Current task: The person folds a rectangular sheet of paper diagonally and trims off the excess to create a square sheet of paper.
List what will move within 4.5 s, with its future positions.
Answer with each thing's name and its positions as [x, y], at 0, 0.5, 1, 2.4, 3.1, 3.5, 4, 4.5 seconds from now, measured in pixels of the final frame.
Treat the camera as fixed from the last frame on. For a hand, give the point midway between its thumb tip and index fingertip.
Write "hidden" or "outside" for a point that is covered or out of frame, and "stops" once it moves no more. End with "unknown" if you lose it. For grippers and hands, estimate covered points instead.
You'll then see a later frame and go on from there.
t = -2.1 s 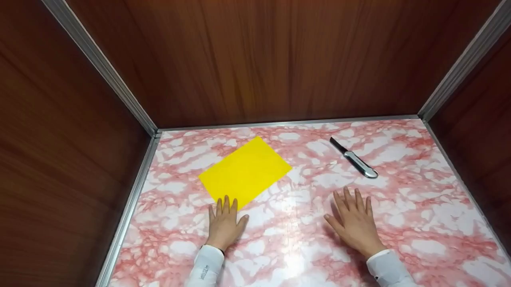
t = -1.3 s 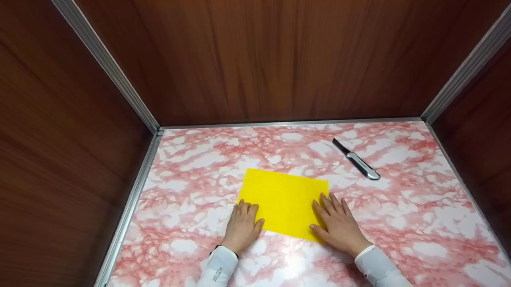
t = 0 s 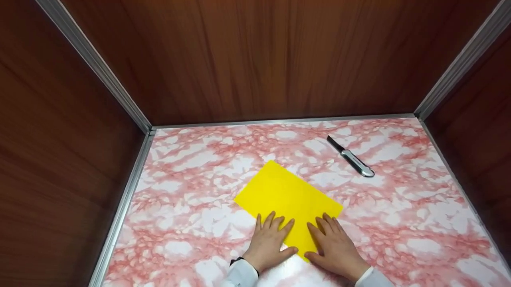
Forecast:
yellow sheet of paper: [289, 206] [288, 207] [287, 206] [282, 195] [282, 192] stops
left hand: [301, 232] [295, 233] [294, 229] [279, 213] [278, 195] [295, 210] [293, 205] [295, 203]
right hand: [309, 236] [312, 230] [308, 228] [329, 211] [331, 205] [331, 204] [332, 204] [335, 207]

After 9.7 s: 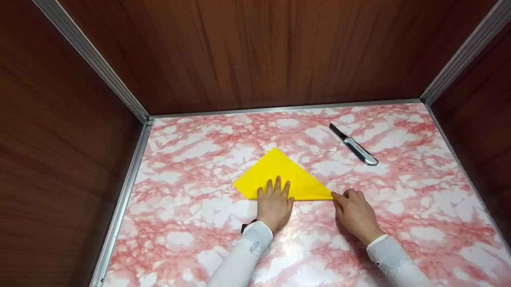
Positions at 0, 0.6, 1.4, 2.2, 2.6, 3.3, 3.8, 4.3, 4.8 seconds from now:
left hand: [295, 187] [295, 187] [294, 187] [293, 187] [293, 188] [293, 188] [293, 202] stops
right hand: [336, 195] [337, 195] [337, 195] [331, 190] [296, 204] stops

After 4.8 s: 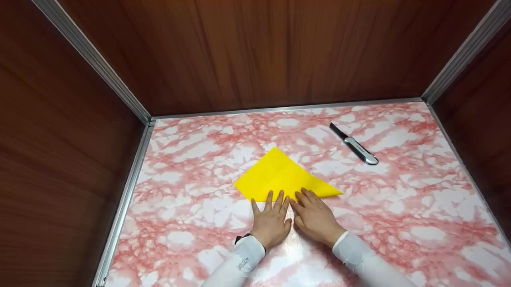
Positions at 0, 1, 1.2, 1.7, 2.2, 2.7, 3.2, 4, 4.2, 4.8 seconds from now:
right hand: [297, 204] [296, 205] [301, 205] [312, 205] [327, 204] [343, 204] [354, 197] [319, 207] stops

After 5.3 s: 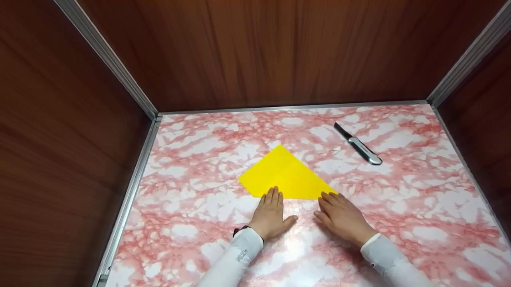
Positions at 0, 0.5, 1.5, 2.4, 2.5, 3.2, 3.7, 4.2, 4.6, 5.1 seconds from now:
yellow sheet of paper: [285, 176] [285, 176] [297, 185] [298, 183] [298, 183] [303, 169] [302, 162] [307, 167] [308, 169] [308, 172]
left hand: [292, 201] [293, 203] [292, 200] [292, 201] [292, 201] [269, 175] [274, 164] [276, 168] [276, 170] [276, 174]
right hand: [320, 204] [310, 190] [323, 176] [320, 168] [318, 167] [324, 160] [331, 156] [334, 156] [337, 159] [338, 162]

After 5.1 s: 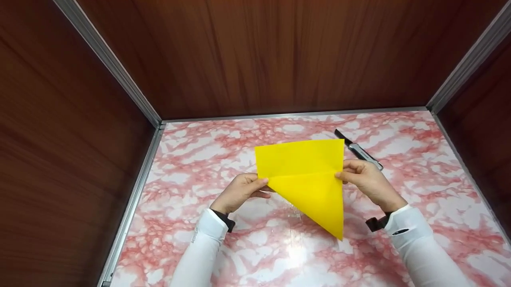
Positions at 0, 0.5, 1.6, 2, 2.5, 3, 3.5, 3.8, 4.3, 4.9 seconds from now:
yellow sheet of paper: [308, 178] [310, 172] [310, 176] [311, 178] [312, 180] [317, 195] [318, 200] [316, 202] [309, 195] [307, 192]

